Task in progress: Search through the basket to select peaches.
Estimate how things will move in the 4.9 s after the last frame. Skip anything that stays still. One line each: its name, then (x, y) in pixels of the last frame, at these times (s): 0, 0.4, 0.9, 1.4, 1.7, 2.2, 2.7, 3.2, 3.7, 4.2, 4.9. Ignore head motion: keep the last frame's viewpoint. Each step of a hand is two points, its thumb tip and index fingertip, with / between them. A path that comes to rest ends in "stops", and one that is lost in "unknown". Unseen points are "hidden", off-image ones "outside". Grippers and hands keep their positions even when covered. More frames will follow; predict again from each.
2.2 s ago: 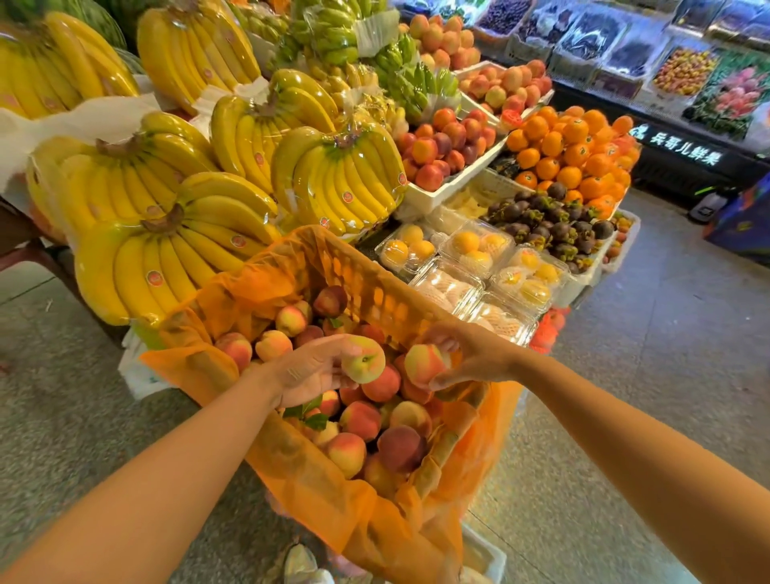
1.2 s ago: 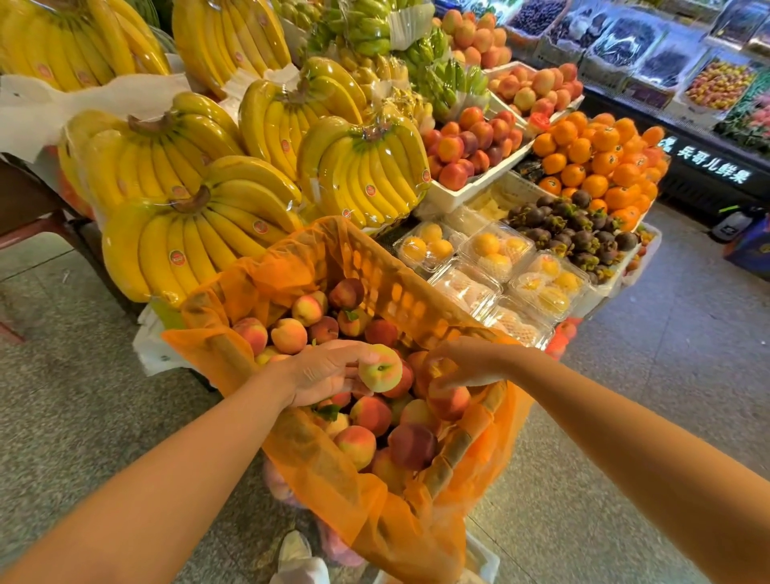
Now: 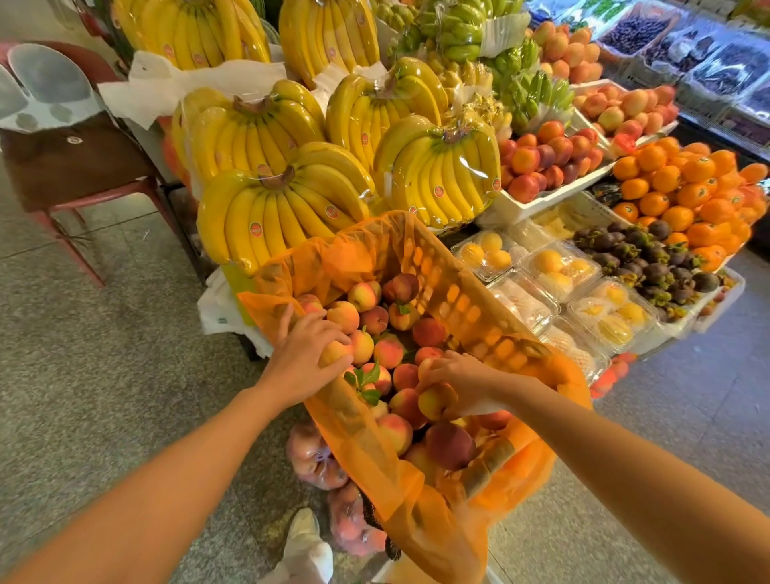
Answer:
yellow-orange peach: (343, 317) (343, 317) (339, 317) (351, 305) (409, 276) (460, 294) (463, 296) (479, 314) (487, 337) (495, 352) (476, 421)
red-blushed peach: (362, 296) (362, 296) (362, 296) (362, 296) (362, 296) (363, 295) (384, 303) (427, 316) (435, 334) (429, 336) (411, 369)
orange mesh basket liner: (411, 397) (405, 386) (402, 371) (414, 375) (402, 385) stops
left hand: (353, 354)/(351, 344) (328, 324)/(320, 296) (318, 316)/(307, 283) (317, 317)/(308, 287) (353, 289)/(349, 278) (364, 315)/(374, 292) (396, 321)/(390, 295) (434, 326)/(432, 303) (444, 321)/(454, 317) (439, 324)/(442, 327) (424, 358)/(425, 359)
right hand: (439, 415)/(416, 387) (396, 335)/(389, 324) (334, 326)/(332, 300) (348, 309)/(348, 290) (407, 281)/(411, 261) (455, 301)/(459, 277) (460, 300)/(461, 278) (479, 318)/(478, 298) (483, 350)/(482, 313) (491, 364)/(492, 330) (480, 431)/(463, 392)

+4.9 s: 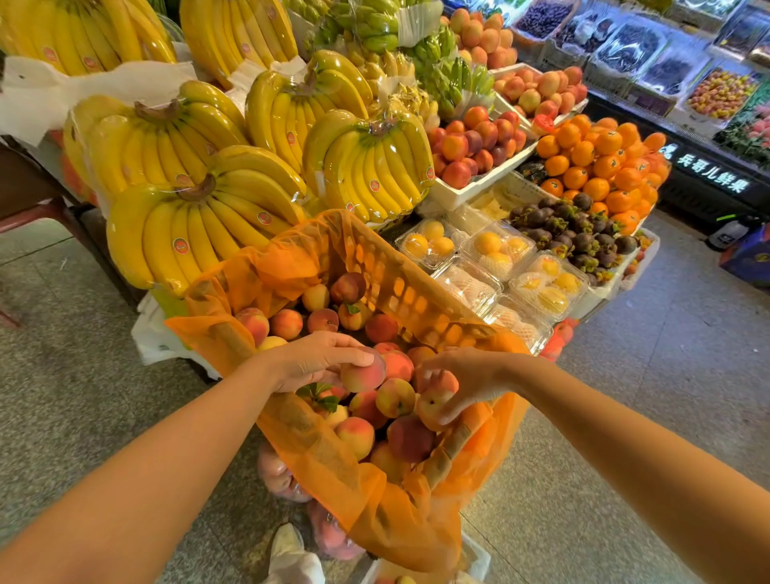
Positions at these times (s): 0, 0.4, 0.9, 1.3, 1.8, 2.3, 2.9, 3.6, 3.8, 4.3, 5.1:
red-blushed peach: (362, 370) (364, 371) (376, 401) (373, 444) (373, 455) stops
yellow and pink peach: (312, 353) (312, 353) (312, 353) (312, 353) (312, 353) (304, 355) (315, 355) (448, 335) (442, 339) (440, 340) (413, 365)
dark red peach: (348, 288) (348, 288) (348, 288) (348, 288) (348, 288) (348, 288) (348, 288) (351, 287) (353, 289) (371, 299) (364, 324)
orange mesh basket liner: (359, 391) (359, 391) (359, 391) (359, 391) (372, 388) (356, 379) (352, 374) (330, 348) stops
left hand: (373, 357)/(376, 357) (374, 359)/(378, 358) (361, 341)/(360, 343) (320, 364)/(309, 373) (291, 357)/(283, 357) (257, 323)/(258, 315) (258, 322)/(257, 318) (359, 303)/(354, 275) (358, 303)/(355, 272) (377, 310)/(382, 286) (363, 333)/(388, 316)
right hand: (437, 420)/(417, 384) (427, 412)/(411, 378) (381, 410)/(367, 378) (371, 459)/(349, 423) (349, 392)/(342, 382) (286, 364)/(280, 339) (300, 354)/(301, 329) (437, 327)/(457, 299) (429, 328)/(453, 301) (425, 328)/(450, 302) (397, 362)/(408, 334)

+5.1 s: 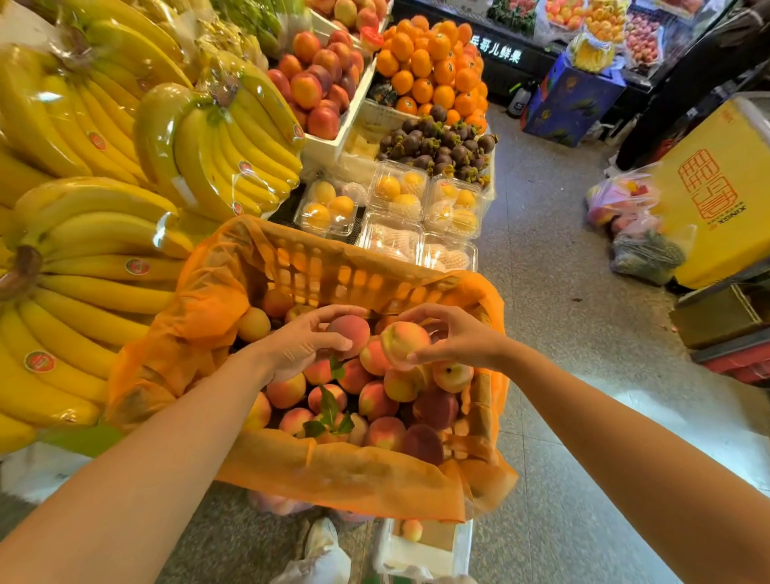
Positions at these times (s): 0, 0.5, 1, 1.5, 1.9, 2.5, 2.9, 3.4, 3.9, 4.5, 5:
yellow and pink peach: (404, 344) (405, 379) (394, 383) (383, 354) (389, 357) (385, 356) (378, 314) (350, 330) (341, 343) (330, 333) (332, 331)
dark red peach: (348, 335) (345, 396) (356, 415) (363, 408) (362, 401) (352, 392) stops
orange mesh basket liner: (327, 376) (327, 376) (327, 376) (327, 376) (327, 376) (327, 376) (327, 376) (327, 376) (327, 376) (341, 384) (339, 375)
left hand: (356, 346)/(366, 315) (366, 401)/(359, 380) (374, 425)/(368, 386) (374, 401)/(359, 383) (368, 398)/(360, 376) (361, 373)/(357, 361) (343, 361)/(345, 352) (301, 358)/(292, 334) (299, 359)/(285, 335) (276, 320)/(288, 313) (215, 324)/(201, 279)
right hand: (407, 356)/(396, 322) (407, 390)/(394, 356) (395, 392)/(380, 361) (383, 364)/(374, 333) (391, 368)/(382, 338) (388, 365)/(380, 335) (375, 322)/(378, 297) (350, 327)/(347, 308) (342, 337)/(325, 322) (332, 327)/(326, 307) (281, 379)/(264, 360)

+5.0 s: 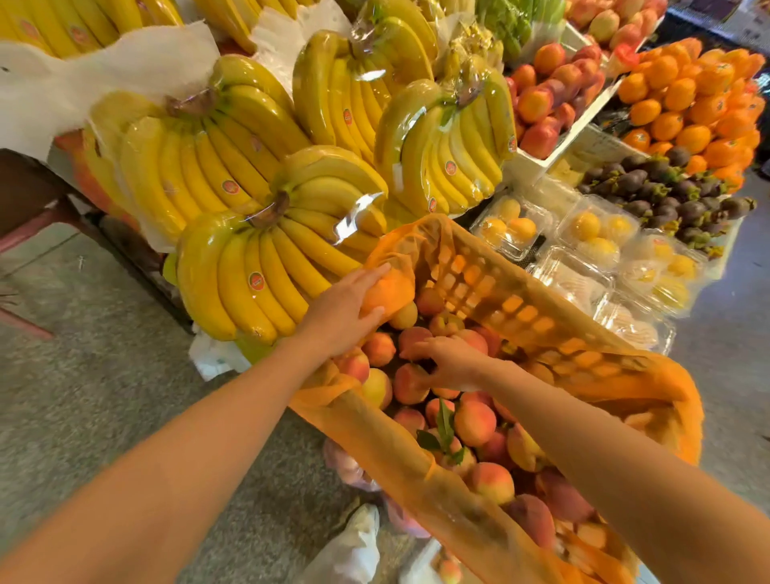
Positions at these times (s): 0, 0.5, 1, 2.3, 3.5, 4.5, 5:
red and yellow peach: (411, 383) (412, 386) (443, 342) (562, 380) hidden (537, 364) (537, 364)
orange mesh basket liner: (481, 409) (477, 405) (483, 409) (461, 407) (480, 416) (483, 405) (486, 413)
left hand: (383, 306)/(387, 262) (382, 302)/(387, 259) (382, 301)/(388, 259) (460, 354)/(465, 332) (438, 315)/(448, 315) (352, 313)/(363, 282) (355, 316)/(364, 281)
right hand: (412, 377)/(402, 351) (414, 388)/(400, 360) (450, 320)/(429, 338) (551, 391)/(560, 351) (478, 348)/(476, 335) (368, 402)/(379, 370) (393, 381)/(394, 371)

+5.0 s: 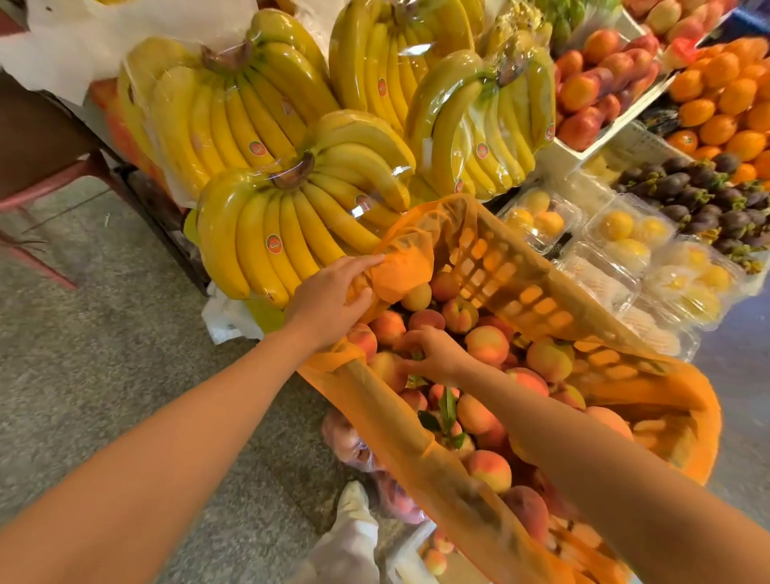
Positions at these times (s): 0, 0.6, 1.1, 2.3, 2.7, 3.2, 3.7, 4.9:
large pale yellow peach: (387, 368) (388, 367) (427, 341) (539, 358) (544, 355) (572, 366) (546, 412) (500, 445)
pink-red peach: (426, 323) (426, 323) hidden (431, 336) (476, 326) (501, 338) (481, 392) (501, 387)
orange mesh basket liner: (493, 397) (495, 398) (496, 395) (479, 403) stops
left hand: (370, 286)/(383, 253) (369, 285)/(382, 250) (371, 288)/(384, 252) (428, 351)/(432, 315) (487, 348)/(476, 310) (508, 354)/(484, 330) (498, 394)/(490, 373) (511, 388)/(493, 353)
right hand: (400, 359)/(403, 349) (377, 383)/(378, 349) (422, 352)/(420, 321) (537, 360)/(535, 332) (540, 359)/(535, 326) (605, 356)/(547, 345) (550, 420)/(534, 378) (498, 400)/(483, 349)

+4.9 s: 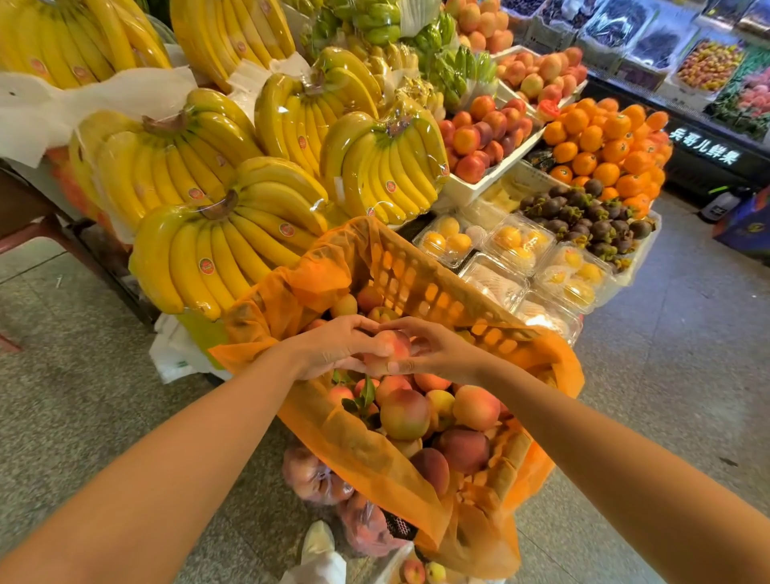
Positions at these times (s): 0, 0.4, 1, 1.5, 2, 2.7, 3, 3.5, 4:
pink-red peach: (387, 352) (417, 362) (415, 371) hidden hidden hidden hidden hidden hidden
small yellow peach: hidden hidden hidden hidden (348, 330) (347, 333) (348, 352) stops
orange mesh basket liner: (397, 388) (397, 388) (404, 392) (408, 390) (409, 386) (410, 370) (410, 369) (408, 367) (415, 369)
left hand: (396, 352)/(388, 331) (339, 315)/(338, 309) (301, 321)/(293, 289) (296, 318)/(293, 290) (283, 308)/(278, 275) (267, 295)/(272, 277) stops
right hand: (388, 364)/(378, 328) (409, 376)/(403, 346) (407, 383)/(393, 351) (398, 370)/(389, 339) (385, 359)/(378, 352) (342, 344)/(340, 314) (322, 340)/(326, 314) (314, 352)/(330, 323) (327, 346)/(323, 315)

